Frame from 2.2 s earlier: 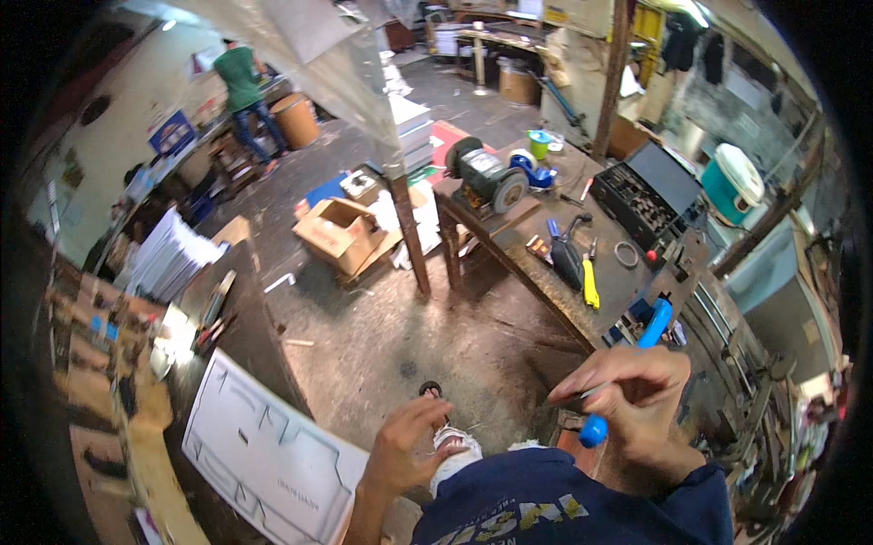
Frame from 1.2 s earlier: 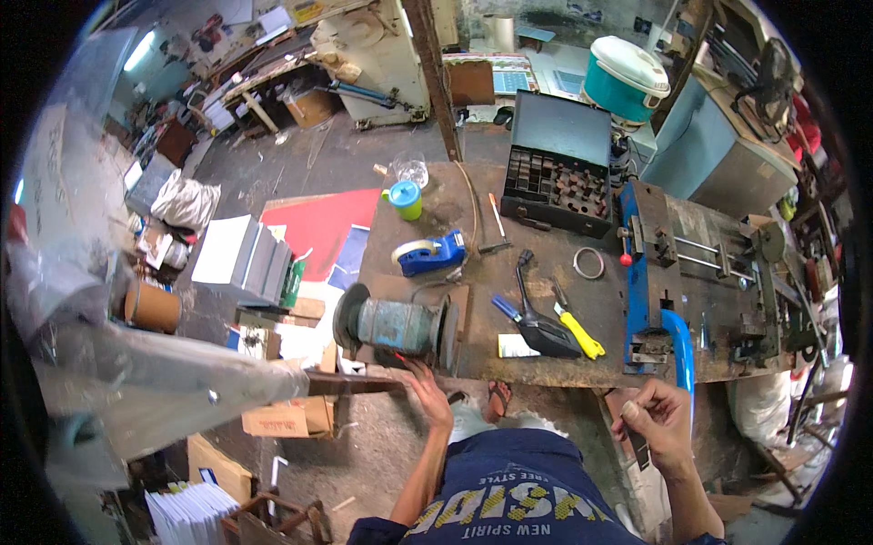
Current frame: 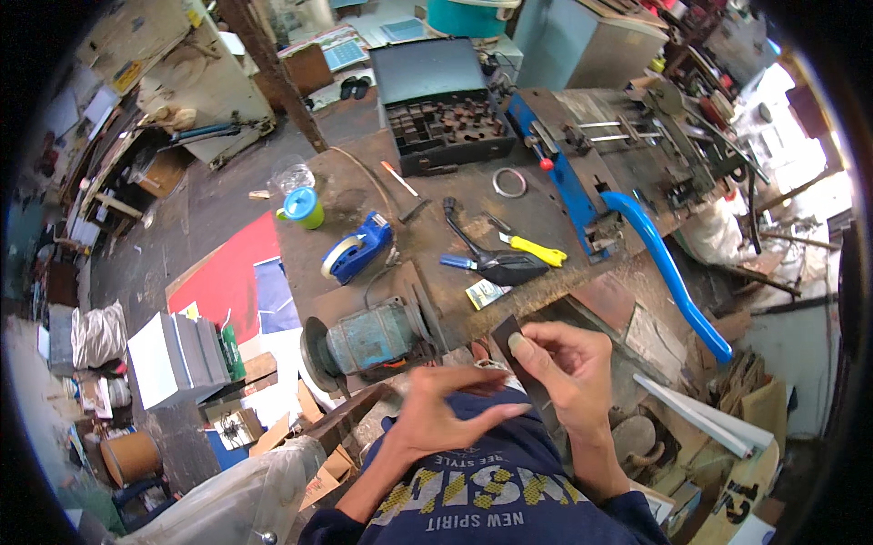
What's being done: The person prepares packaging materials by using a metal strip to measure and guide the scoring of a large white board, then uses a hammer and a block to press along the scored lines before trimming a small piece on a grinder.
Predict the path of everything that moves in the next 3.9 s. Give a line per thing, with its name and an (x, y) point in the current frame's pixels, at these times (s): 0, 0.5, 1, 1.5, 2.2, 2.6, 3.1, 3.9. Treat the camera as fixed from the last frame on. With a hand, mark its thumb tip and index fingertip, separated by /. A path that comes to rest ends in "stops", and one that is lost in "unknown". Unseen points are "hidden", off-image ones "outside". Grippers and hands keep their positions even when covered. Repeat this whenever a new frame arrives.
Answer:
long thin steel rule strip: (525, 371) (497, 382) (591, 412) (562, 400) (553, 420) (631, 336) (580, 338) (549, 403)
left hand: (505, 400)/(501, 373) (452, 353)/(468, 355) (491, 419)/(489, 413) (478, 422)/(474, 413) (496, 439)/(496, 411) (518, 407)/(523, 397) (468, 390)/(476, 385) (345, 353)/(392, 358)
right hand: (515, 344)/(510, 335) (493, 371)/(491, 355) (506, 359)/(501, 345) (472, 350)/(465, 336) (475, 363)/(468, 351) (720, 269)/(716, 250) (618, 312)/(650, 275) (465, 360)/(460, 348)

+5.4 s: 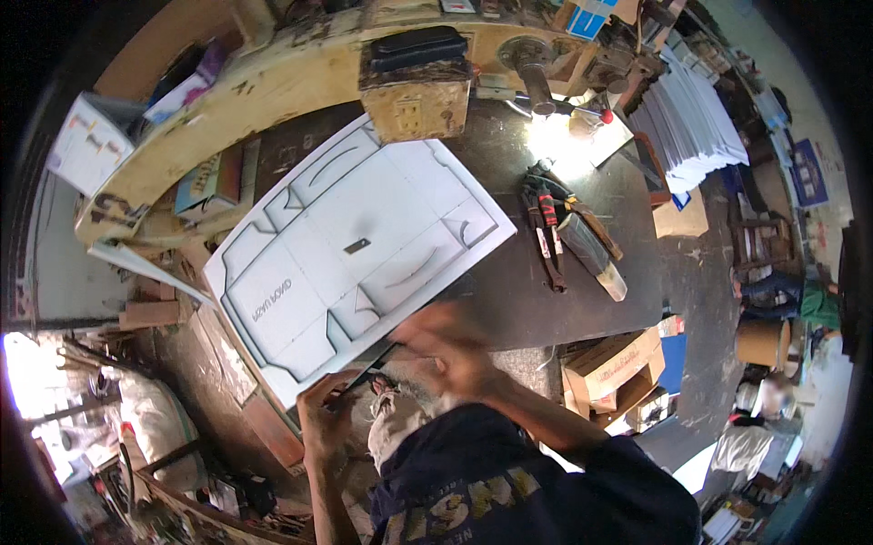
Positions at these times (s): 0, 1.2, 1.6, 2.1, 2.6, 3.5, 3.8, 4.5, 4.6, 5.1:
long thin steel rule strip: (366, 372) (431, 253) (429, 252) (418, 258) (405, 268) (397, 271) (384, 279) stops
large white die board marked PISAU POND: (348, 259) (348, 259) (348, 259) (348, 259) (348, 259) (348, 259) (348, 259) (348, 259) (369, 256) (382, 265)
cream striking block with black taped grip: (591, 255) (591, 255) (572, 247) (478, 252) (432, 280) (399, 312) (402, 315) (374, 323) (381, 323) (459, 260)
left hand: (351, 392)/(352, 373) (368, 295)/(376, 286) (370, 289)/(376, 279) (370, 290)/(375, 281) (375, 291)/(379, 280) (335, 324)/(336, 308) (335, 314)/(345, 301) (253, 378)/(242, 370) (261, 383)/(258, 379) (324, 411)/(338, 411)
right hand: (421, 345)/(416, 323) (589, 281)/(599, 250) (548, 285)/(588, 255) (481, 297)/(494, 252) (442, 326)/(448, 281) (410, 353)/(414, 312) (402, 355)/(405, 317) (387, 363)/(387, 323) (393, 362)/(407, 311) (468, 245)/(485, 223)

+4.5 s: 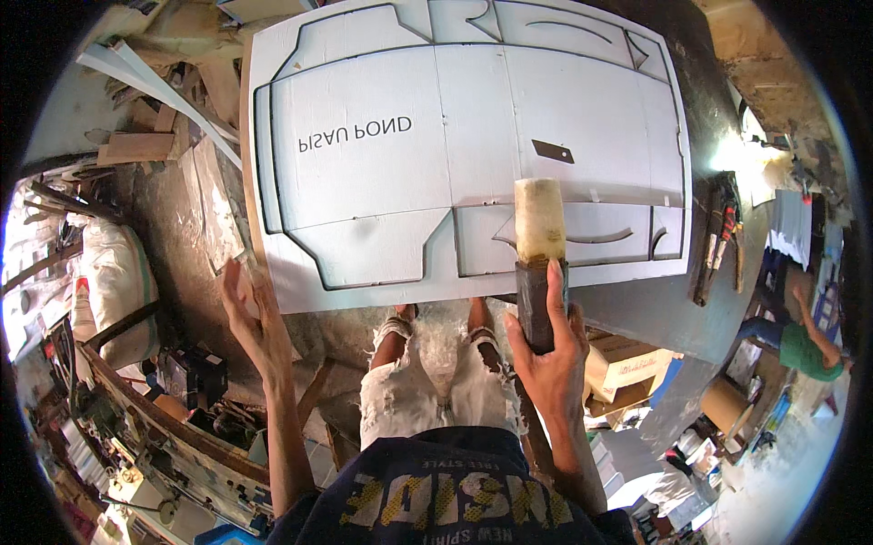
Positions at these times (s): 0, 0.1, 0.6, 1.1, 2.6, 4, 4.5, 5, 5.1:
long thin steel rule strip: (576, 199) (576, 199) (576, 199) (576, 199) (576, 199) (634, 224) (630, 221) (616, 146) (616, 146)
large white die board marked PISAU POND: (484, 143) (485, 143) (493, 161) (496, 174) (485, 162) stops
cream striking block with black taped grip: (542, 262) (555, 267) (696, 242) (639, 268) (730, 278) (742, 290) (742, 290) (731, 282) (752, 288)
wooden-handled hammer: (736, 242) (736, 242) (736, 242) (736, 242) (736, 242) (673, 286) (690, 272) (671, 250) (671, 250)
left hand: (255, 280)/(237, 260) (261, 282)/(255, 270) (354, 343)/(369, 343) (392, 369)/(400, 373) (416, 213)/(415, 184) (629, 226)/(632, 219) (623, 227)/(628, 220) (517, 345)/(513, 234) (506, 339)/(502, 238)
right hand: (518, 321)/(563, 270) (539, 328)/(600, 266) (724, 237)/(747, 227) (663, 247)/(694, 243) (727, 260)/(729, 262) (701, 280)/(680, 298) (705, 266)/(689, 285) (714, 293)/(737, 267) (732, 298)/(758, 277)

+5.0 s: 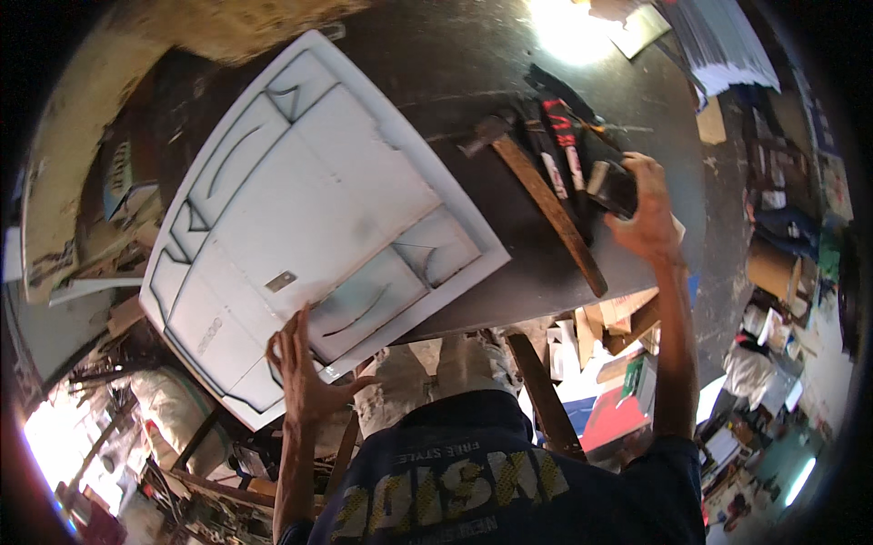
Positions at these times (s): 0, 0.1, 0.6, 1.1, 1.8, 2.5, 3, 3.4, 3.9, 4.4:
large white die board marked PISAU POND: (300, 238) (300, 238) (300, 238) (300, 238) (311, 233) (325, 238) (335, 229) (331, 233) (330, 225) (298, 265)
cream striking block with black taped grip: (617, 188) (649, 182) (467, 201) (230, 320) (147, 325) (189, 370) (217, 369) (212, 304) (214, 236) (191, 262)
left hand: (372, 377)/(305, 308) (368, 372)/(304, 312) (388, 342)/(316, 284) (210, 393)/(213, 381) (321, 424)/(321, 402) (325, 421)/(326, 402) (334, 422)/(335, 406) (330, 426)/(341, 408) (337, 428)/(370, 410) (284, 442)/(306, 438)
right hand: (619, 203)/(632, 155) (642, 200)/(666, 152) (668, 244)/(683, 93) (343, 210)/(358, 113) (236, 224)/(196, 153) (249, 353)/(242, 270) (275, 359)/(270, 279) (271, 275)/(267, 179) (263, 154)/(269, 108) (244, 149)/(252, 95)

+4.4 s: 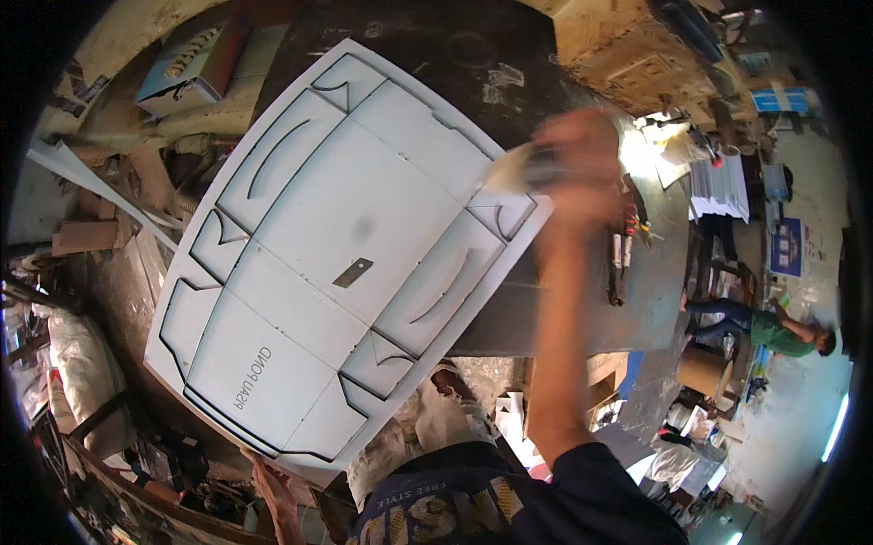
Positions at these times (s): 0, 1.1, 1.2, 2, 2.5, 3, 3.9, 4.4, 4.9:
large white die board marked PISAU POND: (334, 259) (364, 216) (353, 214) (388, 204) (386, 207) (366, 223) (344, 214) stops
cream striking block with black taped grip: (539, 169) (518, 120) (496, 104) (565, 245) (505, 243) (516, 138) (654, 252) (661, 276) (659, 252)
left hand: (245, 453)/(268, 453) (331, 431)/(346, 429) (332, 431)/(348, 437) (378, 416)/(390, 414) (374, 422)/(390, 413) (343, 434)/(363, 423) (318, 352)/(302, 330) (470, 212)/(460, 187) (419, 214)/(417, 207)
right hand: (614, 145)/(621, 122) (517, 99)/(532, 82) (488, 75)/(499, 68) (520, 223)/(539, 174) (474, 245)/(504, 202) (470, 137)/(506, 108) (640, 237)/(655, 232) (661, 237)/(664, 249) (656, 231)/(666, 240)

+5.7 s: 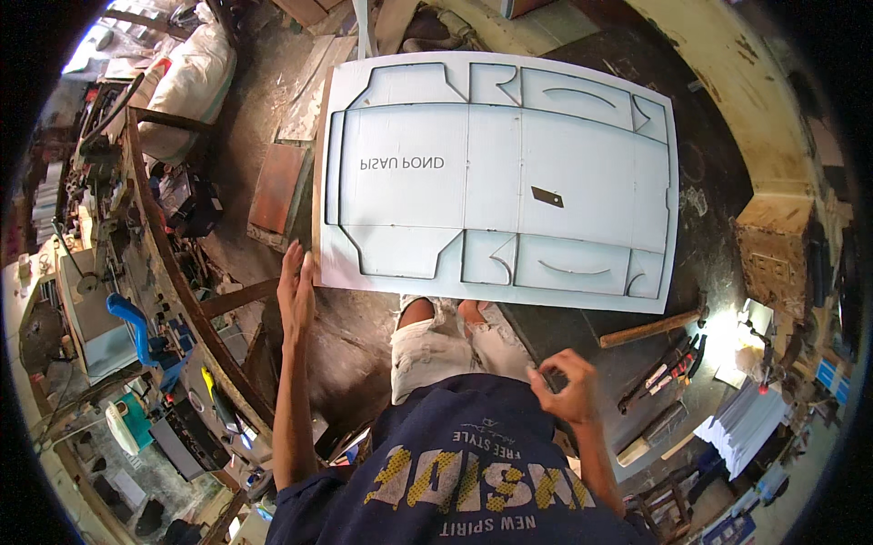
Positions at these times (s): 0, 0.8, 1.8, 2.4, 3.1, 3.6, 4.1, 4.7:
long thin steel rule strip: hidden hidden (70, 235) (75, 231) (160, 38) (296, 51) (419, 112) (481, 220)
small flat metal piece with a hole: (547, 198) (547, 198) (547, 198) (547, 198) (547, 198) (547, 198) (547, 198) (637, 253)
left hand: (306, 253)/(304, 242) (249, 299)/(251, 254) (116, 214)/(116, 216) (96, 245)/(106, 257) (193, 39)/(182, 49) (340, 113)/(356, 110) (403, 158)/(415, 151) (426, 240)/(455, 229)
right hand: (541, 370)/(546, 370) (352, 207)/(364, 191) (192, 58)/(199, 54) (215, 90)/(226, 84) (214, 4)/(235, 5) (430, 175)/(446, 185) (618, 212)/(633, 194) (625, 264)/(636, 268)

